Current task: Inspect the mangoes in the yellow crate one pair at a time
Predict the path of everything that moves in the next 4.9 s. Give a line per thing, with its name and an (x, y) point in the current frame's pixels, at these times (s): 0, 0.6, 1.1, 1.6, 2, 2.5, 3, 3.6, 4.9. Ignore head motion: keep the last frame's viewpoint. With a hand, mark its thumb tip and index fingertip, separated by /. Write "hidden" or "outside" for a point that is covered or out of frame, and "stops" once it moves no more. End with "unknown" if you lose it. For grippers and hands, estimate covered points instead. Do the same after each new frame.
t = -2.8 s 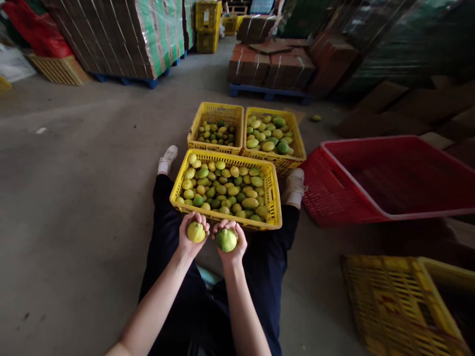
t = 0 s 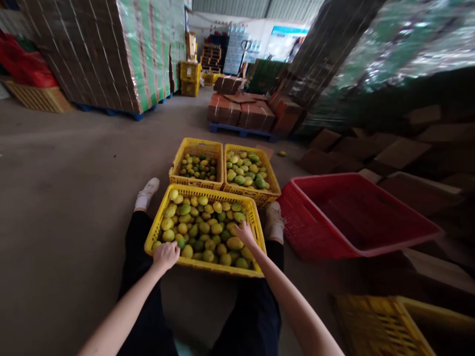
large yellow-green mango: hidden hidden (210, 247) (140, 288) (130, 305) (152, 278) (174, 268) (177, 276) (159, 312)
light green mango: hidden hidden hidden hidden hidden (232, 231) (206, 268) (209, 282) (176, 280)
left hand: (175, 247)/(174, 251) (175, 247)/(175, 252) (187, 231)/(197, 231) (142, 274)/(144, 268) (123, 299)/(132, 290) (152, 273)/(155, 267) (182, 289)/(166, 251) (179, 295)/(169, 259) (151, 282)/(172, 266)
right hand: (235, 226)/(237, 220) (225, 246)/(236, 232) (215, 233)/(211, 234) (224, 246)/(223, 242) (216, 236)/(220, 232) (230, 234)/(234, 228) (198, 284)/(212, 256) (206, 295)/(215, 264) (161, 307)/(163, 275)

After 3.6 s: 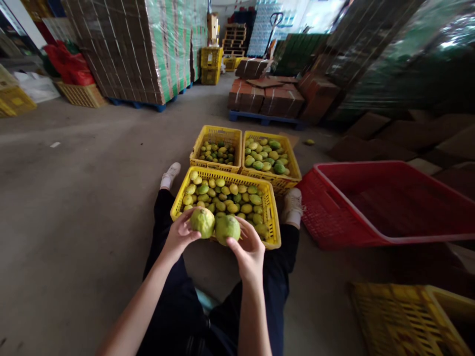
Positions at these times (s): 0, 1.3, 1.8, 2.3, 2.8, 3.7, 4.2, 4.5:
large yellow-green mango: (202, 222) (187, 248) (184, 261) (214, 244) (213, 244) (219, 250) (217, 256) (212, 256)
light green mango: (227, 229) (200, 230) (190, 236) (189, 241) (191, 242) (189, 245) stops
left hand: (204, 233)/(196, 212) (182, 227)/(197, 221) (183, 221)/(189, 224) (185, 224)/(193, 234) (190, 222)/(192, 226) unknown
right hand: (225, 235)/(232, 219) (190, 245)/(190, 226) (179, 271)/(189, 251) (206, 254)/(216, 237) (211, 250)/(218, 233) (227, 237)/(218, 238) (227, 236)/(215, 243) (222, 238)/(210, 245)

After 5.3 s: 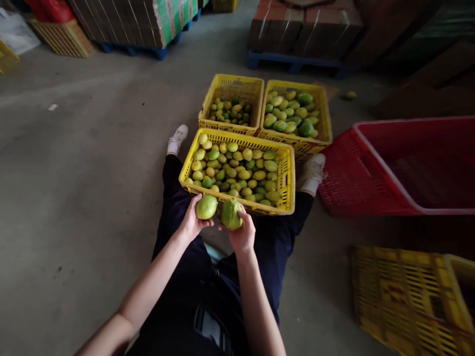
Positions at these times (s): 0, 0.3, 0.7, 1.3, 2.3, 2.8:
large yellow-green mango: (232, 215) (230, 215) (233, 213) (234, 210) (232, 218) (231, 226)
light green mango: (206, 208) (208, 211) (213, 207) (211, 206) (203, 211) (202, 219)
left hand: (202, 193)/(213, 202) (203, 193)/(214, 213) (218, 224)/(214, 197) (211, 217)/(210, 195) (202, 197)/(210, 201) (204, 199)/(207, 209)
right hand: (237, 209)/(229, 203) (232, 203)/(221, 210) (223, 222)/(234, 203) (228, 223)/(238, 206) (236, 205)/(230, 207) (240, 208)/(227, 210)

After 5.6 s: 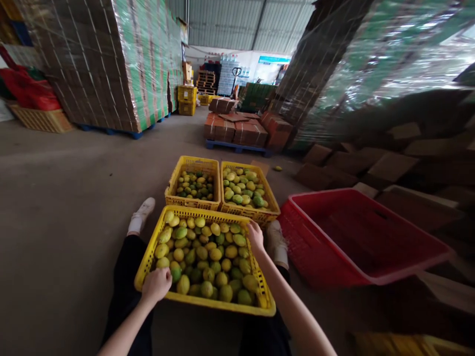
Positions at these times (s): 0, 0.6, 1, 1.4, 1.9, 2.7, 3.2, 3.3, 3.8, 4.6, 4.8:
pale yellow mango: hidden hidden hidden hidden (213, 272) (213, 276) (212, 269) (212, 271) (223, 303) (186, 353) (191, 339)
large yellow mango: hidden hidden hidden hidden hidden hidden (187, 242) (183, 250) (161, 308) (150, 348) (157, 328)
left hand: (166, 273)/(168, 279) (167, 272)/(167, 277) (167, 271)/(168, 277) (168, 271)/(170, 277) (167, 272)/(167, 278) (189, 241)/(178, 240) (184, 232)/(185, 240) (177, 239)/(185, 244) (159, 282)/(168, 285) (129, 303)/(156, 322) (137, 295)/(158, 296)

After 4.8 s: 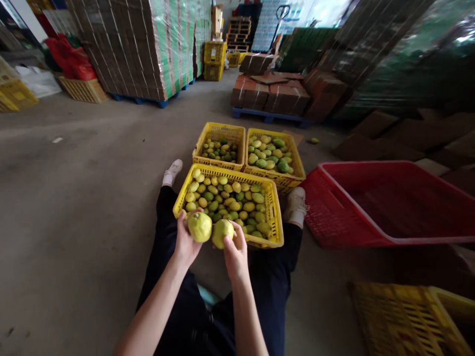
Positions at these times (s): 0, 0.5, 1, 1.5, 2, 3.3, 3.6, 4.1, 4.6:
pale yellow mango: (223, 233) (224, 233) (204, 228) (189, 230) (193, 234) (196, 234) (195, 236) (196, 241) (195, 231)
large yellow mango: (199, 226) (195, 230) (192, 242) (215, 238) (211, 238) (226, 244) (223, 243) (226, 253) (226, 251)
left hand: (184, 208)/(199, 210) (192, 219)/(201, 214) (191, 222)/(203, 220) (181, 213)/(192, 224) (187, 214)/(192, 220) (192, 221)/(198, 221) (191, 222)/(201, 220) (190, 217)/(195, 227) (191, 220)/(197, 218)
right hand: (223, 234)/(225, 225) (224, 229)/(225, 224) (190, 249)/(196, 226) (207, 244)/(221, 227) (204, 245)/(216, 230) (235, 233)/(226, 233) (235, 232)/(225, 230) (240, 235)/(222, 238) (236, 237)/(223, 232)

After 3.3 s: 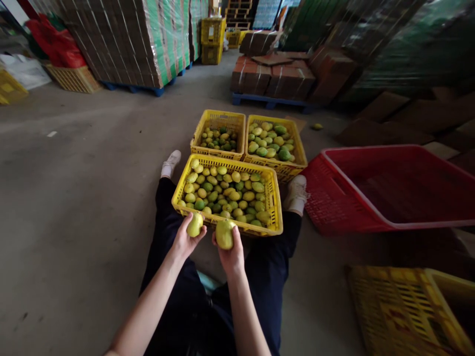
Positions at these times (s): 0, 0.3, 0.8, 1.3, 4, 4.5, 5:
large yellow mango: (225, 233) (222, 233) (224, 242) (224, 240) (254, 210) hidden hidden
left hand: (190, 212)/(197, 211) (190, 213)/(199, 210) (188, 208)/(193, 217) (189, 211)/(195, 209) (202, 206)/(202, 211) stops
right hand: (234, 222)/(224, 223) (234, 221)/(224, 219) (239, 224)/(220, 228) (234, 226)/(221, 222) (248, 198)/(245, 203) unknown

